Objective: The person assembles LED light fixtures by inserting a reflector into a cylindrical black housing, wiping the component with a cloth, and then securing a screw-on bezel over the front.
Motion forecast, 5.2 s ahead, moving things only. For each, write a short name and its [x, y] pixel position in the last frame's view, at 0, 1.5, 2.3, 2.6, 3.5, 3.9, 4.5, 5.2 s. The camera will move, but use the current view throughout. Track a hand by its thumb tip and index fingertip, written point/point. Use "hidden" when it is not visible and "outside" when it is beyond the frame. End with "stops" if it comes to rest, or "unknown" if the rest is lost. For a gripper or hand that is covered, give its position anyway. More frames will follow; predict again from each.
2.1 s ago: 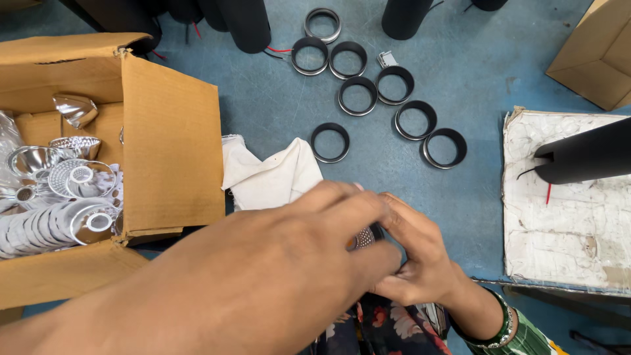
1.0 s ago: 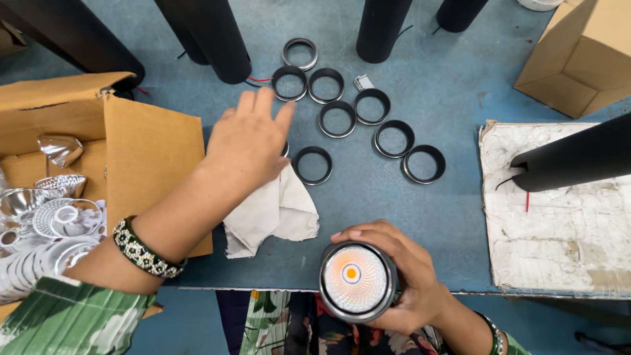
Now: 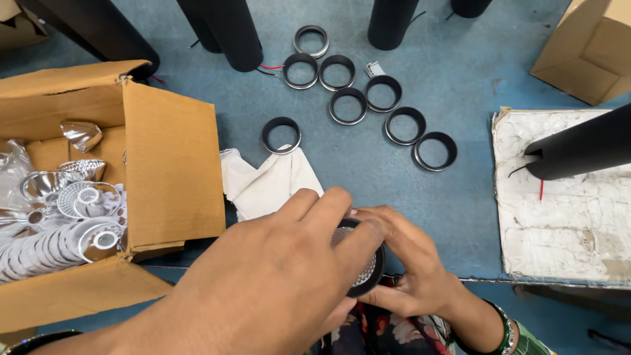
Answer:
black cylindrical lamp housing with reflector: [350, 258] [348, 259] [348, 256] [347, 255] [372, 257] stops
black bezel ring with silver rim: [349, 257] [340, 259] [338, 255] [337, 254] [374, 257] [368, 258] [373, 252] [376, 259]
left hand: [344, 313]/[357, 235] [339, 308]/[337, 231] [346, 297]/[350, 248] [346, 307]/[332, 224] [373, 247]/[365, 221] [358, 237]/[364, 217] [352, 229]/[346, 223] [363, 238]/[353, 232]
right hand: [352, 293]/[355, 217] [353, 297]/[355, 211] [354, 298]/[351, 214] [355, 289]/[349, 209] [351, 302]/[408, 234] [355, 300]/[388, 261] [376, 306]/[409, 255] [381, 304]/[411, 273]

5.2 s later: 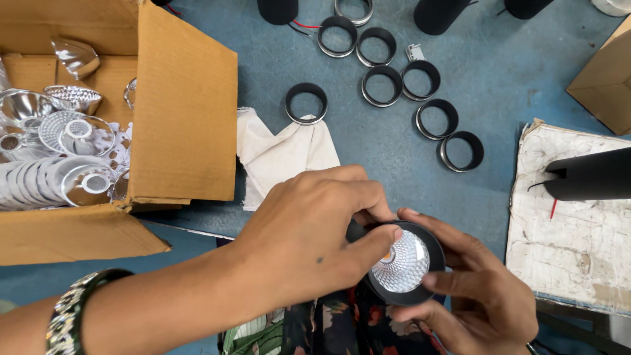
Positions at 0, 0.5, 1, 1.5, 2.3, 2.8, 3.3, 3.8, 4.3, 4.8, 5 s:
black cylindrical lamp housing with reflector: [392, 256] [388, 260] [389, 254] [419, 256] [443, 239] [422, 234] [429, 250] [427, 229] [427, 235] [429, 227] [426, 220]
black bezel ring with silver rim: [403, 262] [399, 268] [398, 259] [434, 260] [445, 242] [435, 238] [449, 258] [449, 238] [439, 244] [442, 232] [439, 223]
left hand: [394, 238]/[380, 230] [397, 237]/[382, 232] [395, 228]/[371, 223] [410, 303]/[424, 238] [432, 261]/[443, 263] [424, 283]/[443, 187] [417, 293]/[457, 217] [418, 266]/[446, 186] [431, 214]/[427, 203] [432, 201]/[422, 192] [437, 192]/[411, 189]
right hand: [399, 308]/[434, 280] [399, 316]/[432, 281] [399, 303]/[417, 283] [413, 337]/[467, 222] [421, 286]/[441, 197] [423, 283]/[436, 241] [437, 276]/[434, 259] [413, 267]/[439, 242] [418, 287]/[443, 279] [420, 270]/[457, 267] [419, 259]/[443, 255]

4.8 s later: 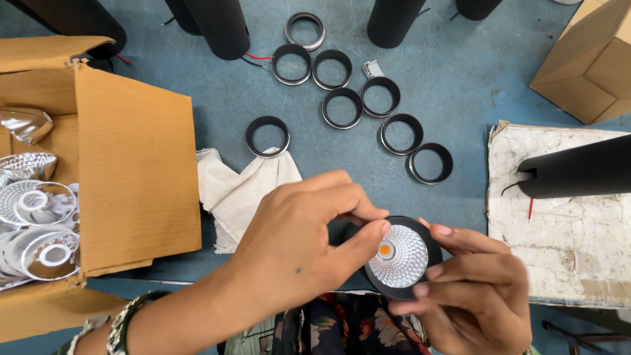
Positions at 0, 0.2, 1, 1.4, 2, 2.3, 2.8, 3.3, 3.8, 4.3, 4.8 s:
black cylindrical lamp housing with reflector: [388, 253] [386, 245] [415, 231] [416, 228] [400, 219] [398, 216] [399, 212] [397, 218] [395, 220] [393, 216] [399, 225]
black bezel ring with silver rim: [401, 258] [399, 247] [427, 237] [429, 233] [410, 220] [411, 219] [408, 213] [404, 220] [408, 221] [400, 218] [407, 227]
left hand: [384, 230]/[376, 219] [391, 218]/[367, 215] [434, 288]/[426, 190] [424, 201]/[426, 190] [413, 187]/[399, 184] [407, 186]/[400, 177] [398, 186]/[384, 181] [403, 186]/[380, 184] [397, 193]/[371, 193] [392, 189]/[381, 186] [419, 195]/[405, 183]
right hand: [387, 297]/[422, 292] [386, 284]/[408, 279] [448, 296]/[477, 216] [420, 277]/[459, 246] [421, 252]/[432, 245] [435, 247]/[447, 239] [425, 238]/[430, 236] [421, 246]/[416, 243] [426, 248]/[427, 246] [408, 256]/[422, 237] [400, 272]/[413, 227]

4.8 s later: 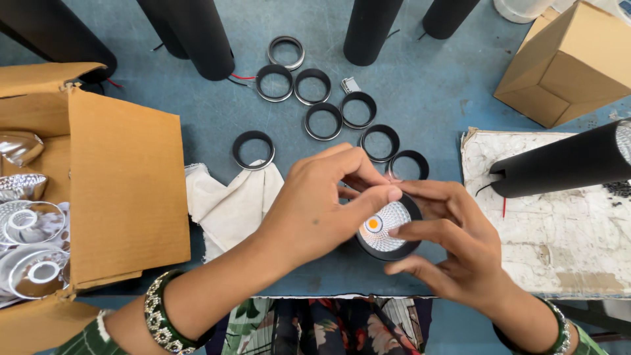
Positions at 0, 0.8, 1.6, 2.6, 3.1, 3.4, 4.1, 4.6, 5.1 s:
black cylindrical lamp housing with reflector: [381, 224] [361, 220] [348, 225] [373, 230] [387, 239] [389, 240] [368, 243] [365, 240] [373, 238]
black bezel ring with silver rim: [387, 226] [375, 220] [359, 230] [389, 231] [407, 243] [409, 245] [394, 250] [391, 248] [379, 240]
left hand: [396, 195]/[384, 186] [325, 247]/[375, 152] [313, 262]/[383, 214] [383, 280]/[372, 188] [409, 259]/[369, 200] [411, 277]/[372, 203] [365, 282]/[374, 213] [351, 260]/[363, 198] [366, 214]/[337, 217]
right hand: [383, 268]/[393, 226] [365, 258]/[368, 222] [336, 274]/[342, 231] [386, 302]/[396, 224] [372, 273]/[383, 237] [377, 280]/[387, 246] [360, 281]/[370, 259] [370, 312]/[390, 261] [365, 281]/[393, 261]

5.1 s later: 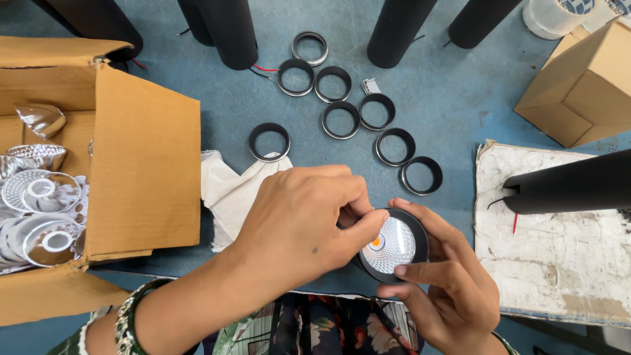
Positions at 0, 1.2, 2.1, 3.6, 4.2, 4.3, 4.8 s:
black cylindrical lamp housing with reflector: [386, 244] [366, 243] [371, 214] [381, 238] [375, 245] [379, 251] [387, 254]
black bezel ring with silver rim: [392, 246] [380, 242] [375, 216] [403, 232] [389, 247] [390, 256] [394, 257]
left hand: [382, 219]/[353, 219] [394, 284]/[405, 236] [396, 245]/[388, 199] [401, 206]/[381, 198] [393, 216]/[368, 210] [391, 225]/[370, 215] [399, 229]/[370, 220]
right hand: [375, 285]/[405, 269] [340, 267]/[346, 221] [327, 250]/[372, 192] [399, 267]/[420, 250] [384, 290]/[406, 263] [387, 304]/[414, 254] [397, 288]/[399, 276]

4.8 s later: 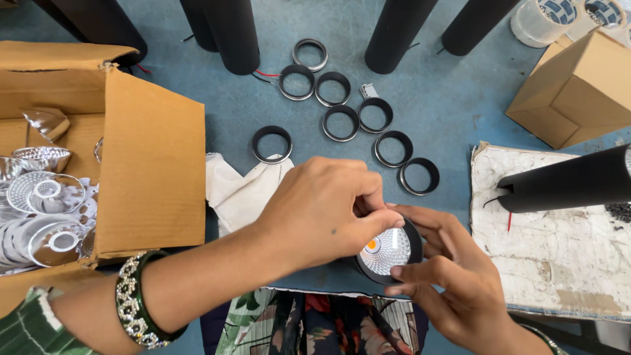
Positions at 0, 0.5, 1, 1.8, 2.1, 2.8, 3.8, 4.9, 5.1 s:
black cylindrical lamp housing with reflector: [383, 248] [375, 257] [385, 249] [390, 257] [386, 261] [384, 249] [363, 262] [315, 259] [316, 266]
black bezel ring with silver rim: [388, 250] [381, 263] [396, 254] [399, 263] [393, 265] [388, 251] [366, 267] [280, 242] [272, 247]
left hand: [393, 222]/[366, 215] [374, 237]/[368, 226] [387, 235]/[373, 221] [383, 245]/[369, 228] [382, 241]/[373, 230] [397, 329]/[388, 206] [364, 237]/[372, 222] [298, 233]/[278, 217] [290, 239]/[276, 222]
right hand: [392, 282]/[393, 269] [390, 292]/[399, 278] [399, 290]/[418, 248] [406, 298]/[420, 254] [399, 296]/[417, 273] [380, 303]/[414, 250] [371, 303]/[375, 290] [308, 307]/[329, 219] [313, 319]/[329, 229]

